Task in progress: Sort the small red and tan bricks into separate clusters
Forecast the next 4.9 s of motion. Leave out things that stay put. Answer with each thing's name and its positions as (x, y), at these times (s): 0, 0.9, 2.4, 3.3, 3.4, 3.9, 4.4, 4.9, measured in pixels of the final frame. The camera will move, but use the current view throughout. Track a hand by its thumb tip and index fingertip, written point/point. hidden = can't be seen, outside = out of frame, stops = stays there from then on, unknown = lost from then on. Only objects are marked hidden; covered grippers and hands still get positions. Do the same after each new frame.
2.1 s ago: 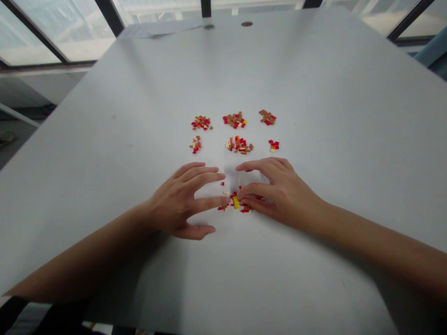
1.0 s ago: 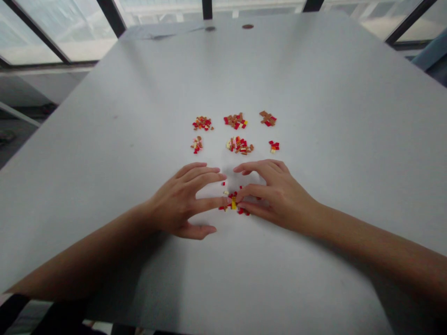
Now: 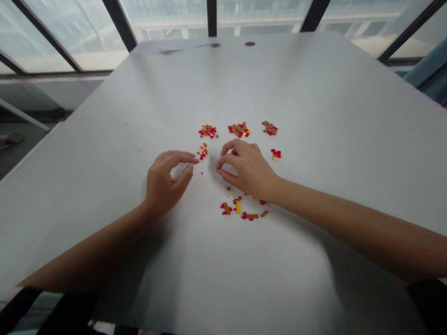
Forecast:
left hand: (191, 164)/(198, 164) (194, 169)/(197, 170) (194, 169)/(197, 169) (223, 199)/(228, 191) (223, 199)/(227, 192) (223, 199)/(225, 198) stops
right hand: (220, 170)/(218, 170) (237, 185)/(233, 186) (209, 170)/(203, 172) (256, 182)/(245, 187) (255, 181)/(245, 186) (251, 185)/(246, 187) (250, 183)/(245, 187) (247, 184)/(243, 189)

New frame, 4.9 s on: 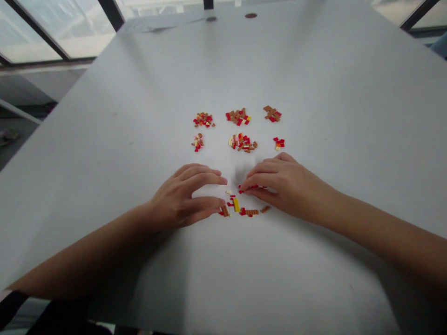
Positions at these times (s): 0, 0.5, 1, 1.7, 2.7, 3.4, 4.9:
left hand: (218, 206)/(222, 205) (218, 206)/(223, 206) (212, 201)/(215, 202) (171, 167)/(173, 172) (191, 171)/(197, 165) (221, 214)/(225, 208) (195, 161)/(197, 161)
right hand: (247, 186)/(242, 192) (246, 186)/(242, 190) (250, 172)/(242, 173) (193, 167)/(184, 172) (257, 178)/(244, 178) (247, 201)/(246, 208) (251, 182)/(248, 187)

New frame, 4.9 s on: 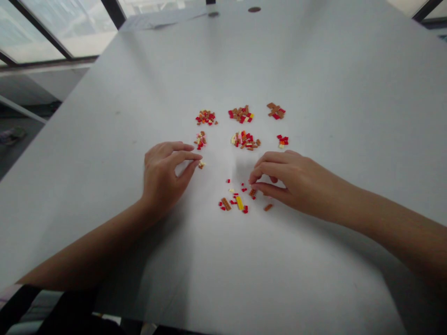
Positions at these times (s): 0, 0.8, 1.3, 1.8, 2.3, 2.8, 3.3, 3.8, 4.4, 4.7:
left hand: (197, 159)/(199, 159) (236, 183)/(231, 187) (203, 158)/(201, 160) (196, 161)/(198, 162) (205, 169)/(208, 170) (201, 169)/(205, 169) (204, 169)/(206, 170) (205, 169)/(206, 171) (209, 172)/(209, 175) (191, 157)/(196, 156)
right hand: (255, 181)/(252, 186) (244, 182)/(239, 187) (250, 185)/(242, 188) (255, 179)/(247, 181) (258, 177)/(249, 181) (270, 182)/(264, 188) (270, 186)/(269, 192) (269, 187)/(265, 192) (256, 182)/(252, 187) (229, 172)/(225, 176)

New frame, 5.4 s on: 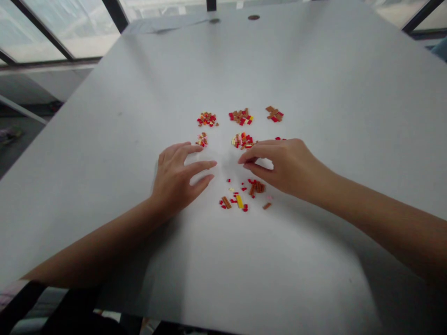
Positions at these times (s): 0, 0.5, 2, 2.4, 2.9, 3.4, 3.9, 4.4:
left hand: (209, 171)/(213, 164) (202, 165)/(204, 168) (232, 194)/(236, 191) (236, 192)/(234, 192) (220, 172)/(219, 176) (188, 150)/(190, 144) (192, 149)/(198, 143) (211, 161)/(212, 160)
right hand: (247, 163)/(239, 165) (268, 194)/(263, 198) (251, 186)/(250, 192) (247, 188)/(246, 196) (249, 183)/(245, 185) (264, 177)/(259, 177) (245, 201)/(236, 198) (245, 194)/(244, 195)

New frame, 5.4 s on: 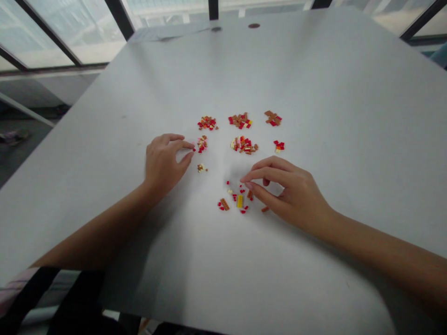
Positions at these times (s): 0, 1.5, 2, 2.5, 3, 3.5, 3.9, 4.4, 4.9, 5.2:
thin tan brick: hidden (266, 194) (266, 194) (266, 194) (266, 194) (266, 194) (266, 194) (263, 195) (247, 169) (238, 167)
left hand: (190, 152)/(191, 148) (187, 154)/(194, 142) (187, 154)/(194, 143) (190, 153)/(194, 150) (230, 179)/(224, 178) (235, 179)/(232, 183) (209, 165)/(209, 170) (194, 167)/(194, 168) (197, 165)/(198, 166) (196, 165)/(198, 166)
right hand: (251, 182)/(242, 183) (260, 185)/(253, 184) (260, 191)/(257, 193) (260, 177)/(254, 186) (244, 180)/(244, 182) (245, 180)/(243, 182) (255, 174)/(246, 181) (266, 191)/(262, 193) (255, 167)/(248, 171) (247, 163)/(240, 163)

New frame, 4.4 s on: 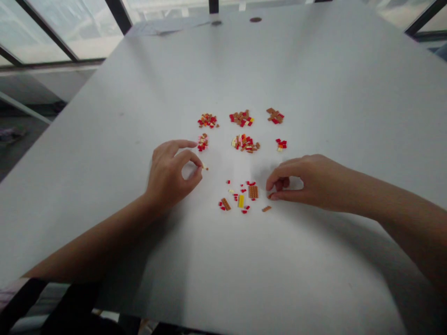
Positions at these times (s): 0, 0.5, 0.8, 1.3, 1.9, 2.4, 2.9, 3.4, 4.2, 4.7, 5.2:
thin tan brick: (266, 208) (266, 208) (266, 208) (266, 208) (245, 167) stops
thin tan brick: (270, 195) (254, 168) (244, 166) stops
bunch of long tan bricks: (253, 192) (253, 192) (253, 192) (253, 192) (253, 192) (253, 193) (273, 173) (274, 171) (281, 166) stops
right hand: (274, 191)/(269, 194) (262, 166)/(254, 170) (253, 161)/(246, 162) (265, 204)/(267, 210) (252, 165)/(244, 170) (255, 191)/(251, 196) (273, 170)/(272, 175) (272, 174)/(265, 177) (238, 198)/(235, 201) (233, 198)/(230, 201) (233, 204)/(230, 207)

